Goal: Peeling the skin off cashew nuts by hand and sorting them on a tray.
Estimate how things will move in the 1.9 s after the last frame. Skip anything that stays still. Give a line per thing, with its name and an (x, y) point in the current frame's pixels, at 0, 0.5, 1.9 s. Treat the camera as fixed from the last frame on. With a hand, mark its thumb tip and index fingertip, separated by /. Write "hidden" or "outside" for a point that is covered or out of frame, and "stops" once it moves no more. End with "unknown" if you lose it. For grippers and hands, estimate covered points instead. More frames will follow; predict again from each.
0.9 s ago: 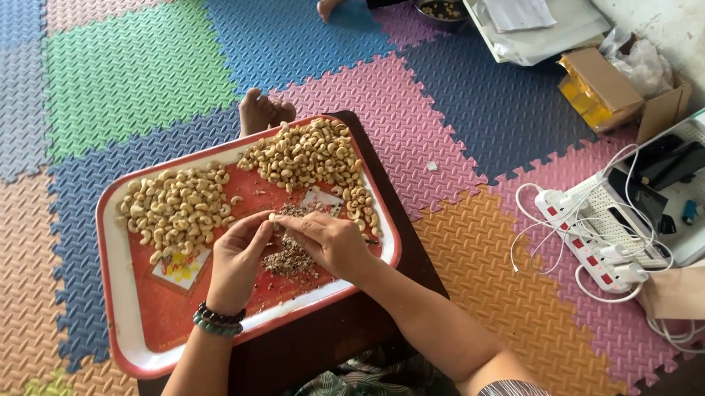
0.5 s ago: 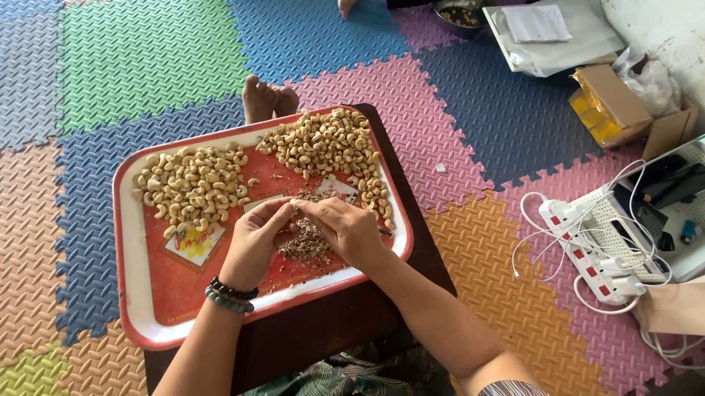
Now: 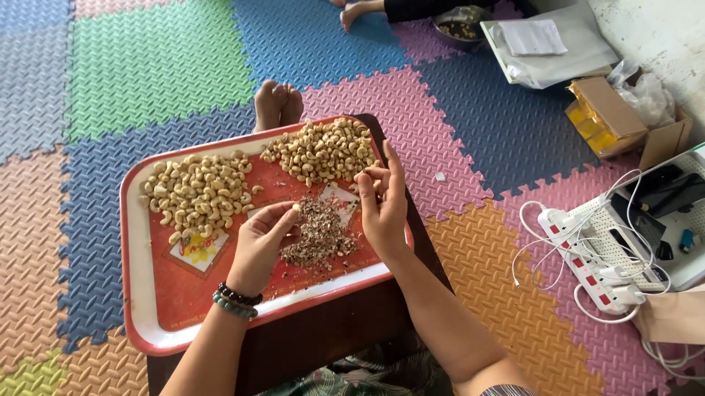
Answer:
small dark peeling knife: (378, 196) (343, 211) (333, 211)
right hand: (365, 178)/(390, 146) (322, 208)/(320, 177) (312, 216)/(308, 193)

